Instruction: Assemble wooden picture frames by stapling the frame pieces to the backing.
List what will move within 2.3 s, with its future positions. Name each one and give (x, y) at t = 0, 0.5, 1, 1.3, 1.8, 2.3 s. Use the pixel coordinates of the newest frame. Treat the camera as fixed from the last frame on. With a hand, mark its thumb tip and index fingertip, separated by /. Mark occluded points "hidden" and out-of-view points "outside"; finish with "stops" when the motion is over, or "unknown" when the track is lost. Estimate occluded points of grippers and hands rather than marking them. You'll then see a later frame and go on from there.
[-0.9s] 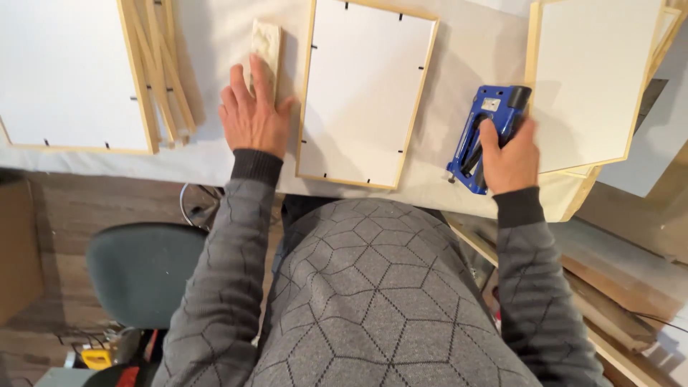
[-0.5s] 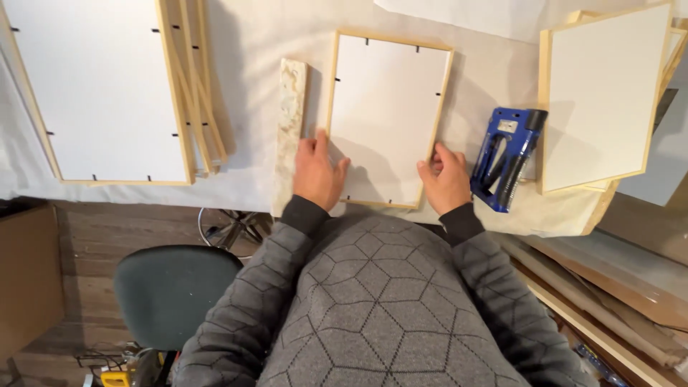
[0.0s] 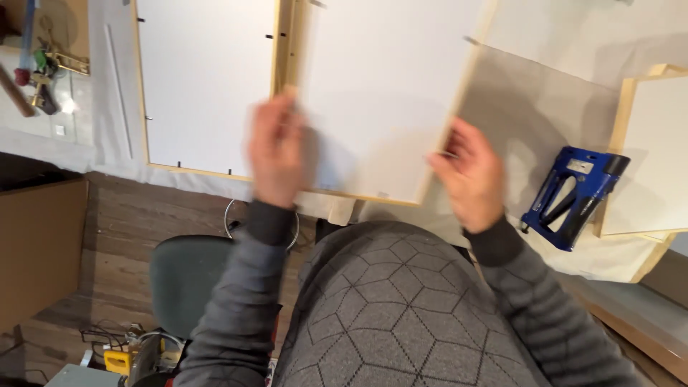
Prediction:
wooden picture frame with white backing and black tabs: (382, 91) (197, 73) (197, 65) stops
wooden picture frame with plain white backing: (658, 156) (658, 156) (658, 156) (658, 156) (658, 156) (662, 175)
left hand: (297, 118)/(293, 94) (133, 123)/(128, 108) (133, 116)/(110, 100) (259, 71)/(255, 56) (604, 90)/(614, 68) (626, 92)/(615, 81)
right hand: (429, 157)/(444, 118) (281, 145)/(282, 92) (350, 153)/(349, 133) (494, 176)/(492, 169) (613, 241)/(615, 234) (602, 244)/(606, 237)

